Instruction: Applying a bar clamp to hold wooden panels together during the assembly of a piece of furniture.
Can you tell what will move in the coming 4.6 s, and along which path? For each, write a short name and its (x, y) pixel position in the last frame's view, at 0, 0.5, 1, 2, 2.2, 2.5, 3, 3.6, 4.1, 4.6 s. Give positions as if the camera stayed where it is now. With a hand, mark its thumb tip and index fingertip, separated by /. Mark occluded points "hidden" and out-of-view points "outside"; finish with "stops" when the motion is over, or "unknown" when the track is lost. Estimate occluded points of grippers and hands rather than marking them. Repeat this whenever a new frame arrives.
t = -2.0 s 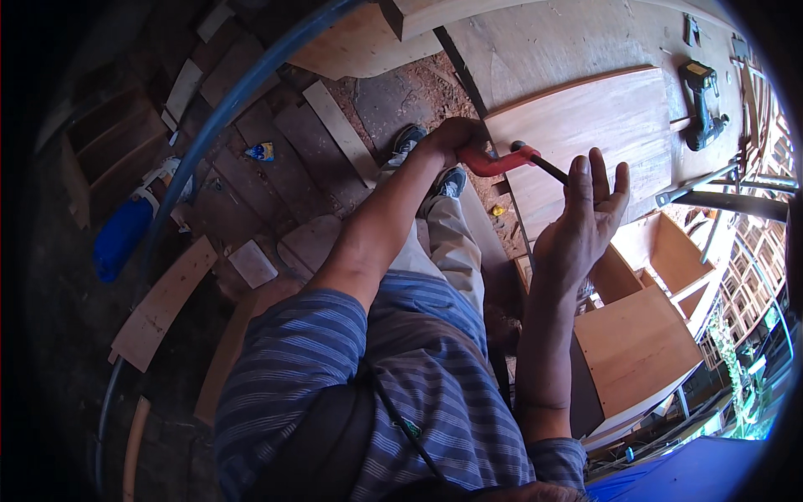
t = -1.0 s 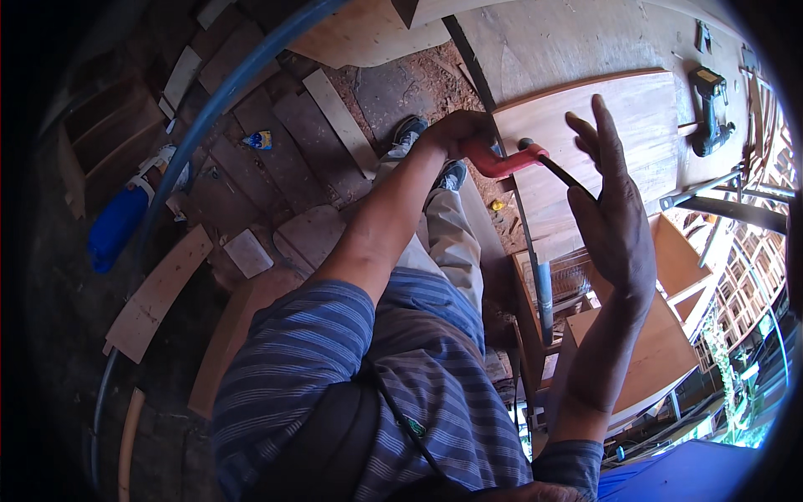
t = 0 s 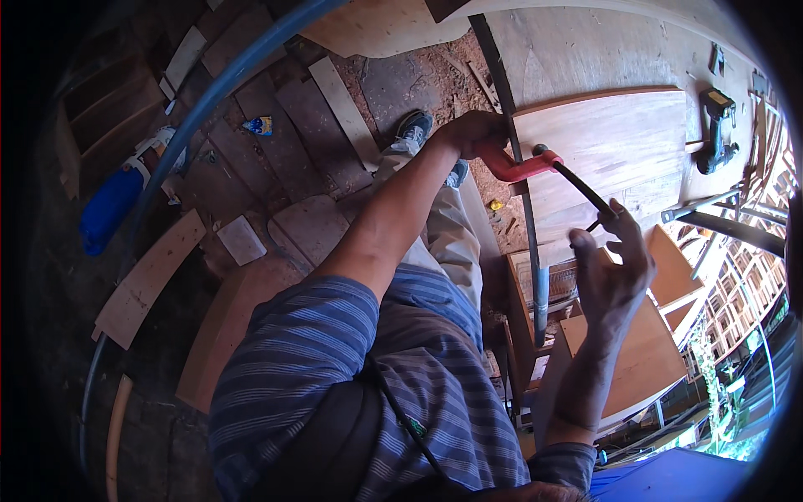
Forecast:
left hand: (510, 123)/(513, 128) (509, 120)/(516, 125) (509, 119)/(524, 123) stops
right hand: (578, 227)/(614, 202) (627, 211)/(616, 187) (602, 226)/(630, 189) (594, 215)/(610, 215) (608, 204)/(583, 219) (618, 239)/(641, 210) (581, 221)/(614, 209) (644, 174)/(617, 196) (615, 224)/(642, 187) (605, 201)/(615, 249)

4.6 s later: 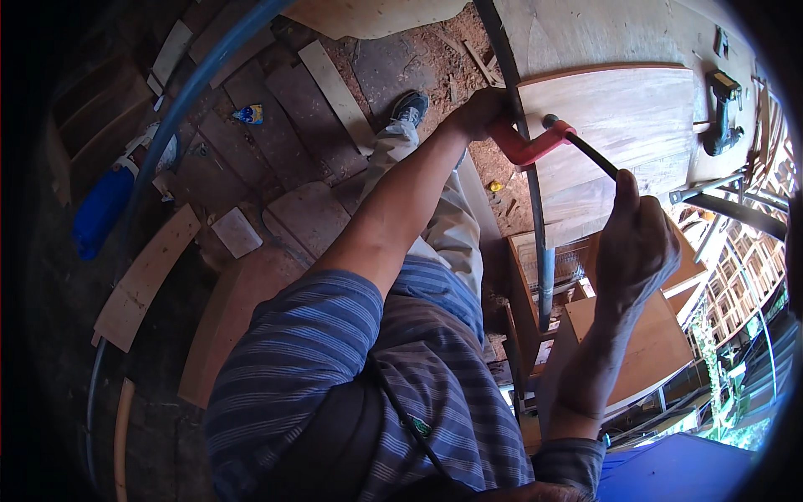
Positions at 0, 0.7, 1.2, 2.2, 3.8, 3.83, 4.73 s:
left hand: (516, 99)/(527, 102) (515, 99)/(526, 102) (520, 100)/(528, 104) (520, 97)/(532, 104) (500, 74)/(517, 96) (501, 73)/(518, 96) (504, 73)/(517, 85)
right hand: (620, 177)/(632, 229) (605, 234)/(621, 189) (585, 209)/(623, 183) (665, 135)/(666, 112) (604, 146)/(635, 110) (611, 146)/(643, 116) (578, 191)/(619, 155)

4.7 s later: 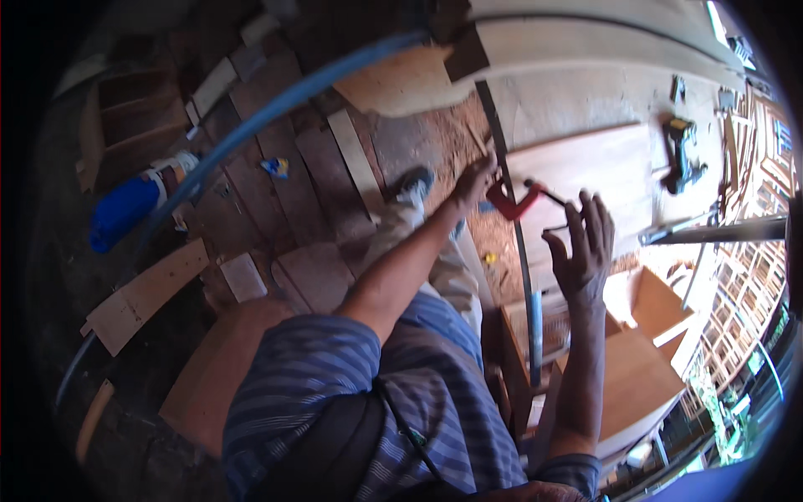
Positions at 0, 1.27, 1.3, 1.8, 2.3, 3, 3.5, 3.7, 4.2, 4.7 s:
left hand: (496, 151)/(506, 161) (363, 127)/(360, 123) (361, 129)/(357, 126) (398, 184)/(392, 178) outside outside outside outside (560, 80)/(552, 75) (564, 32)/(553, 29)
right hand: (548, 231)/(573, 197) (536, 272)/(546, 287) (532, 268)/(541, 284) (510, 244)/(525, 269) (511, 246)/(521, 265) (506, 253)/(509, 267) (507, 273)/(516, 294) (478, 299)/(483, 312) (417, 320)/(423, 329) (402, 323)/(412, 331)

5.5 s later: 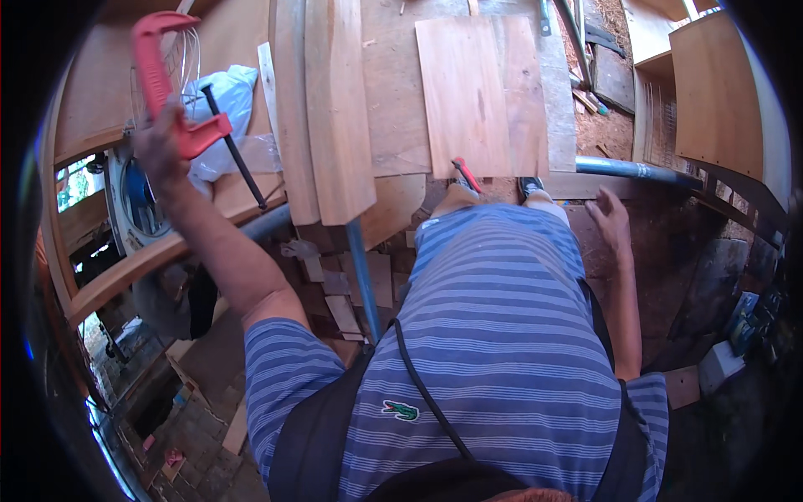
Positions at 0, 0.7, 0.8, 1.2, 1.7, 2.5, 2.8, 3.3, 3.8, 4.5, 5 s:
red C-clamp with black screw: (166, 98) (434, 337) (447, 308) (495, 252) (526, 219) (517, 176) (525, 174) (527, 160) (531, 160) (524, 165) (524, 166)
left hand: (173, 95)/(176, 100) (378, 352)/(388, 322) (412, 325)/(416, 304) (478, 256)/(486, 247) (536, 237)/(526, 227) (524, 194)/(518, 190) (526, 191)/(518, 186) (540, 179)/(523, 170) (538, 179)/(529, 176) (529, 174)/(522, 170) (524, 181)/(516, 180)
right hand: (588, 207)/(600, 188) (598, 327)/(546, 255) (591, 333)/(540, 260) (535, 279)/(523, 273) (523, 224)/(525, 218) (541, 158)/(539, 129) (550, 133)/(557, 104) (566, 225)/(551, 220) (567, 117)/(559, 116) (532, 156)/(518, 148) (522, 165)/(548, 139)

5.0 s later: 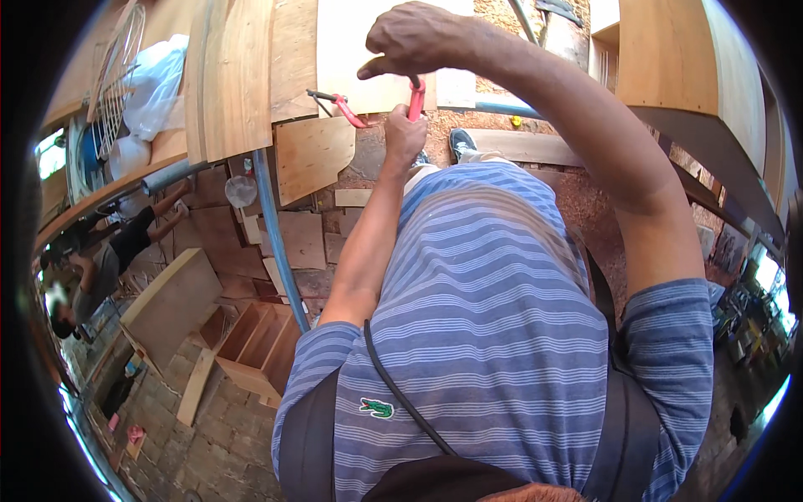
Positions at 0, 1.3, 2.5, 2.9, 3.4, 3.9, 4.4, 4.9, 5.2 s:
red C-clamp with black screw: (417, 100) (414, 103) (418, 117) (419, 103) (419, 103) (418, 108) (416, 103) (426, 131) (412, 117)
left hand: (422, 119)/(415, 119) (418, 118)/(413, 119) (425, 116)/(419, 107) (425, 119)/(418, 120) (425, 117)/(419, 117) (424, 117)/(420, 115) (421, 119)/(415, 119) (422, 116)/(411, 101) (421, 115)/(410, 100)
right hand: (368, 77)/(407, 54) (372, 83)/(402, 60) (368, 89)/(374, 86) (393, 42)/(422, 42) (455, 119)/(447, 106) (369, 89)/(379, 68) (430, 71)/(444, 57) (411, 103)/(399, 102) (396, 100)/(397, 87)

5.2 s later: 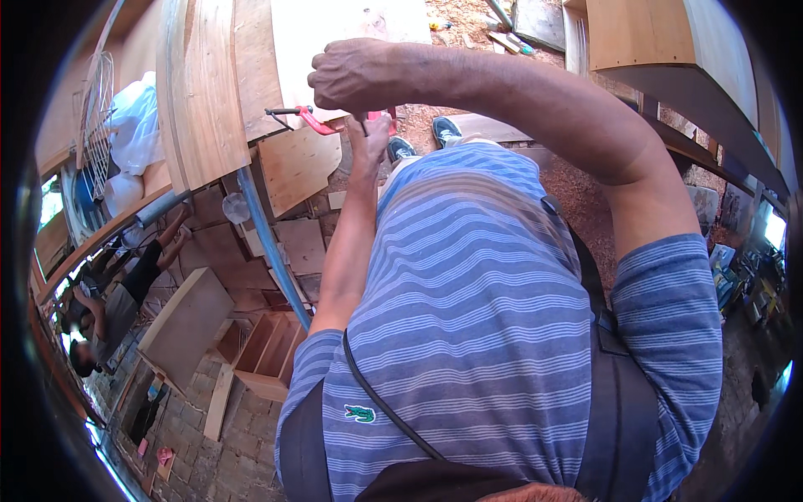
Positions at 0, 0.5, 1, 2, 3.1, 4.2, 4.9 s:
red C-clamp with black screw: (375, 115) (373, 110) (376, 97) (379, 94) (382, 107) (377, 96) (382, 97)
left hand: (389, 111)/(376, 98) (383, 112)/(379, 109) (387, 114)/(382, 115) (399, 108)/(391, 109) (401, 109)/(393, 100) (396, 113)/(391, 111) (397, 111)/(391, 110)
right hand: (349, 104)/(348, 90) (312, 88)/(318, 83) (349, 55)/(357, 42) (354, 75)/(382, 58) (364, 108)/(367, 76) (372, 72)/(345, 47) (365, 82)/(386, 55)

